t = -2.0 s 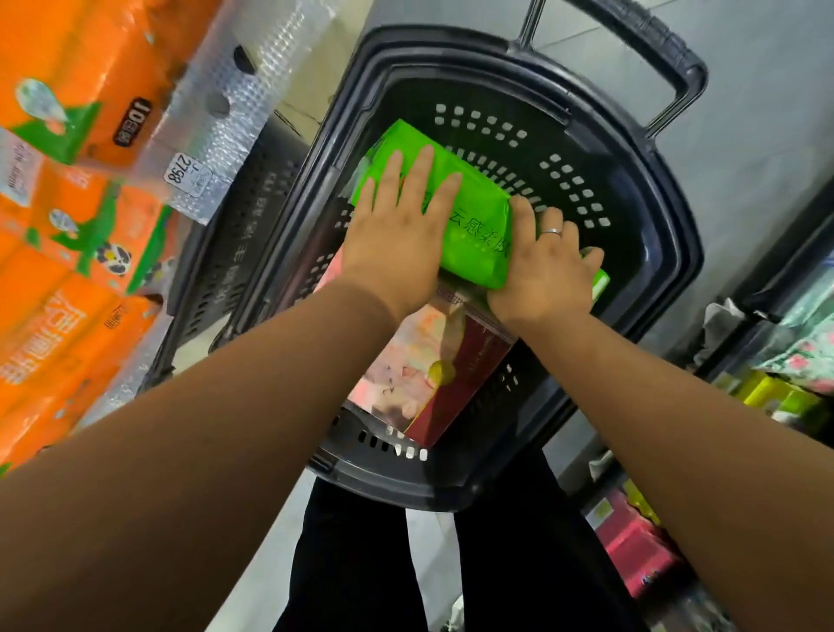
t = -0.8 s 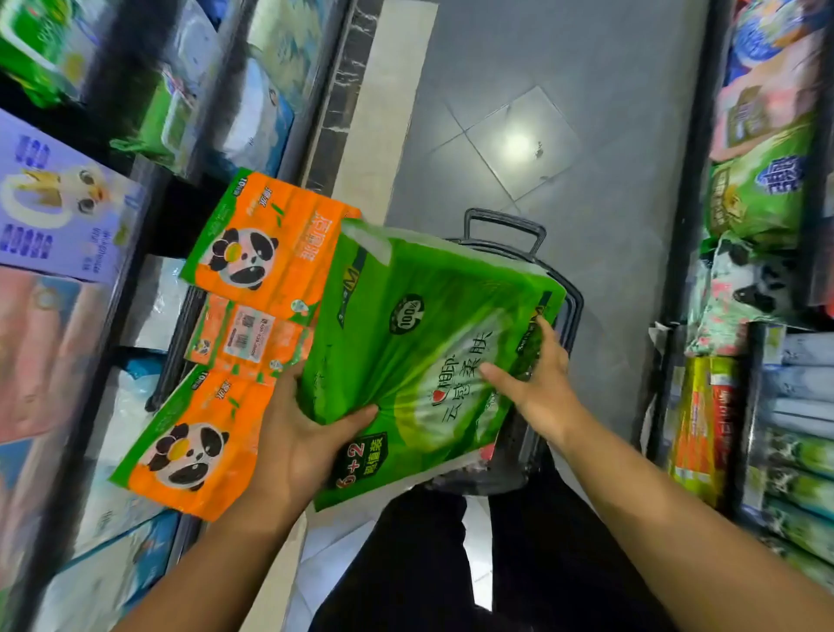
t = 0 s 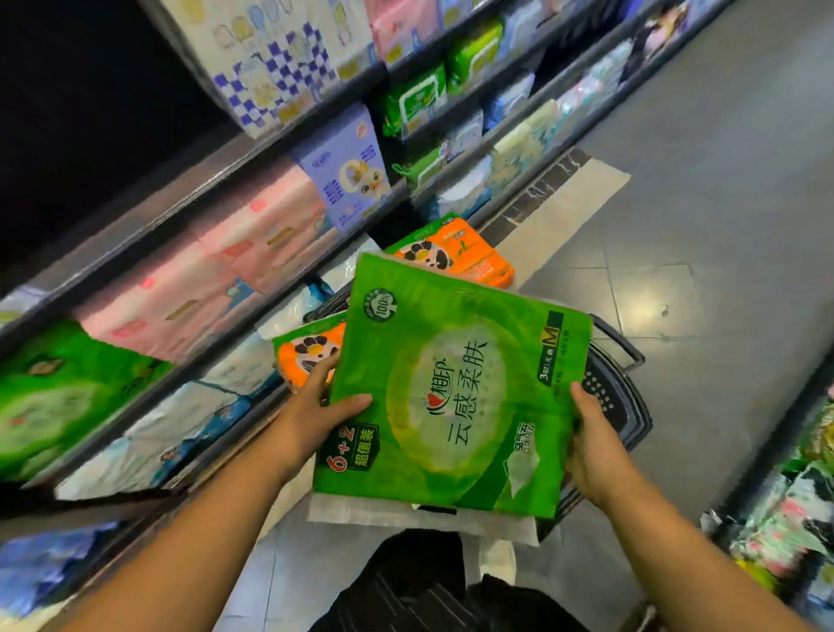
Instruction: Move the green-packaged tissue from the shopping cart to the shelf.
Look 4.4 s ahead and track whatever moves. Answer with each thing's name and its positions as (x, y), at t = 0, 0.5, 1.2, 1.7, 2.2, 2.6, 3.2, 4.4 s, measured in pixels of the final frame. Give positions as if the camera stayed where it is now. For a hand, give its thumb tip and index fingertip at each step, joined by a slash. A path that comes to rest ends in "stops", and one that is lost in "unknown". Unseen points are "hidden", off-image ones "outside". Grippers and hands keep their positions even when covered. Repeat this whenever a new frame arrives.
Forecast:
green tissue pack: (453, 388) (270, 503) outside outside outside outside hidden outside
left hand: (369, 395)/(348, 353) (62, 548)/(161, 494) outside outside outside unknown
right hand: (568, 379)/(547, 382) (439, 348)/(420, 388) (38, 515)/(30, 506) outside outside outside unknown

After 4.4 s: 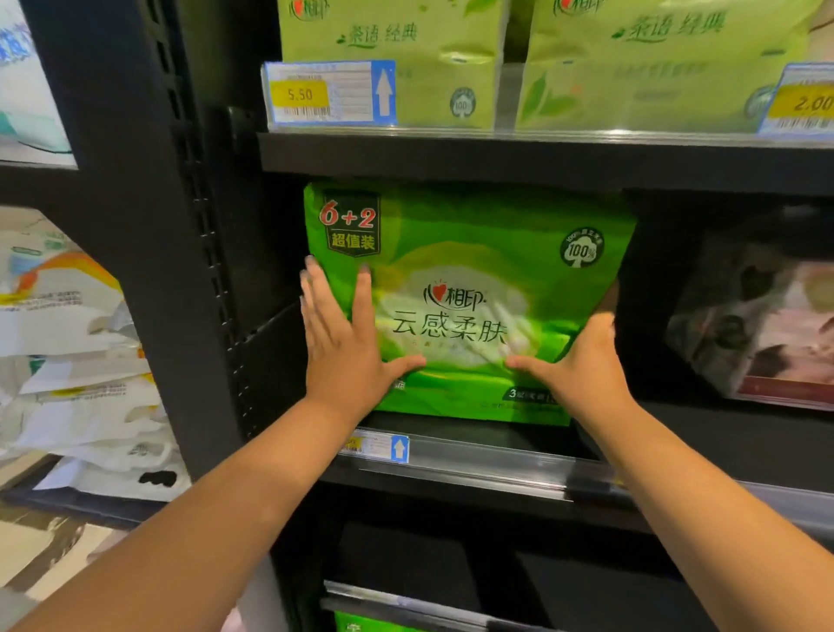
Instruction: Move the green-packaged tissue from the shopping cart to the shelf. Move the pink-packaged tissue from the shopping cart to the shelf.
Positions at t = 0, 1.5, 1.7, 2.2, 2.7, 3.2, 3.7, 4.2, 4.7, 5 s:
green tissue pack: (463, 302) (496, 321) (545, 395) stops
left hand: (434, 369)/(378, 268) (517, 435)/(509, 348) (578, 512)/(574, 414) outside unknown
right hand: (505, 359)/(570, 322) (585, 449)/(631, 379) (667, 536)/(689, 449) outside unknown

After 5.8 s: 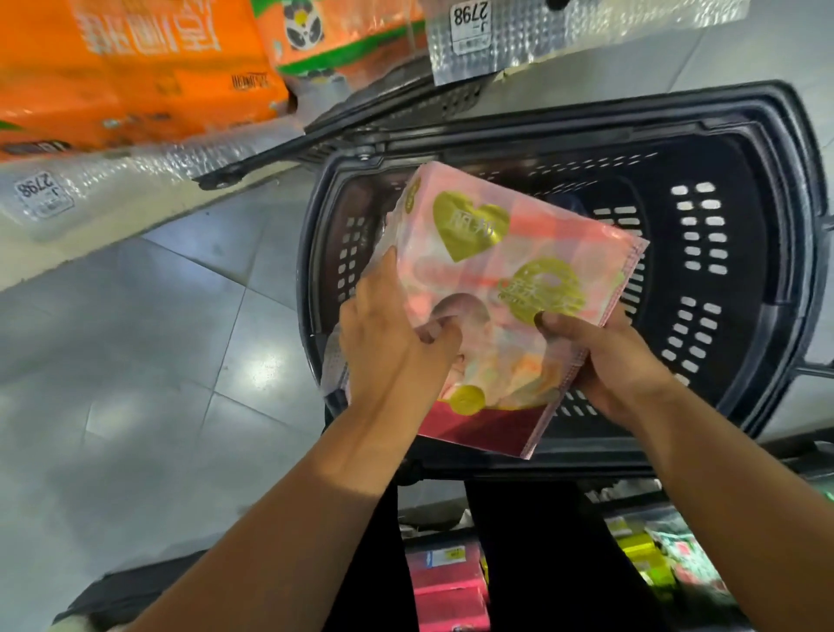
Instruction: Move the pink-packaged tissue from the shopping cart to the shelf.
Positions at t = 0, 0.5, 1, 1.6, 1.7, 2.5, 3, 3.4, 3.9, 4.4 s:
pink tissue pack with baby picture: (495, 310) (476, 300) (153, 225) hidden hidden hidden hidden hidden hidden hidden
left hand: (449, 318)/(398, 245) (381, 305)/(301, 215) unknown
right hand: (544, 320)/(547, 284) (558, 328)/(508, 293) unknown

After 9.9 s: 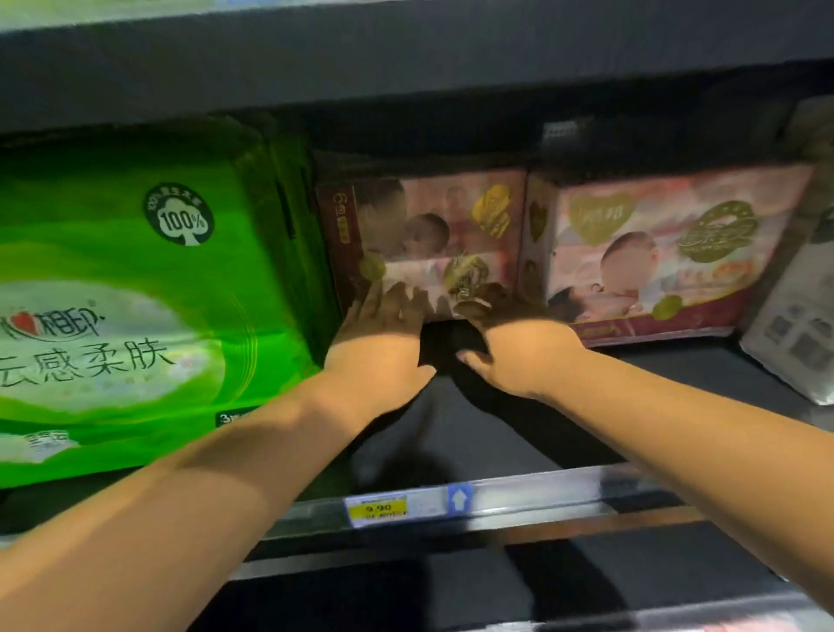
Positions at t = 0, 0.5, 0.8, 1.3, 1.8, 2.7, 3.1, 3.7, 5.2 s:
left hand: (435, 362)/(420, 286) outside/(512, 489) outside unknown
right hand: (460, 347)/(473, 321) (658, 619)/(689, 535) outside unknown

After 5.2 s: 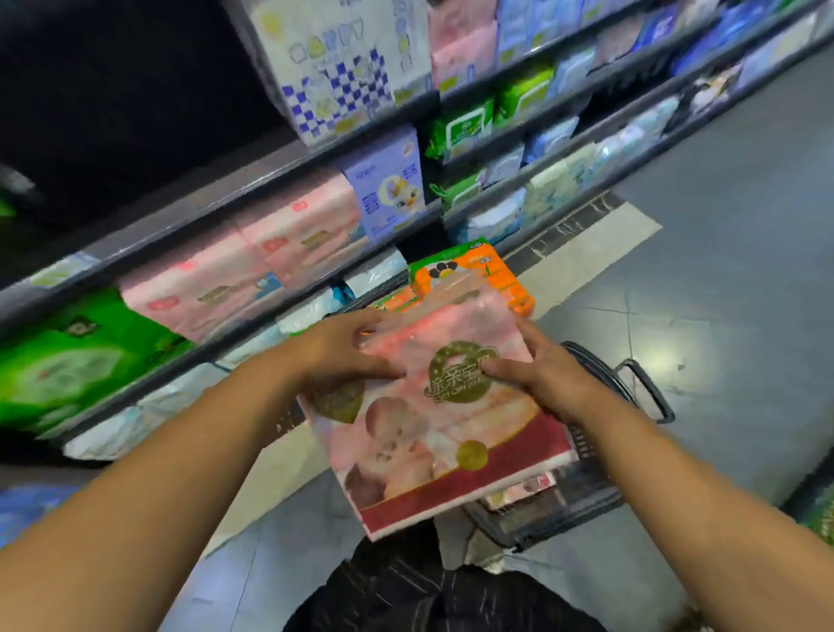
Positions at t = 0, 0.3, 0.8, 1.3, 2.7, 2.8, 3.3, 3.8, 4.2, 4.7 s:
pink tissue pack with baby picture: (437, 410) (357, 379) outside outside outside outside outside outside outside outside
left hand: (403, 371)/(405, 320) (263, 392)/(207, 338) outside outside outside outside outside outside outside outside
right hand: (479, 372)/(484, 316) (396, 333)/(412, 267) (57, 260)/(58, 185) outside outside outside outside outside outside outside

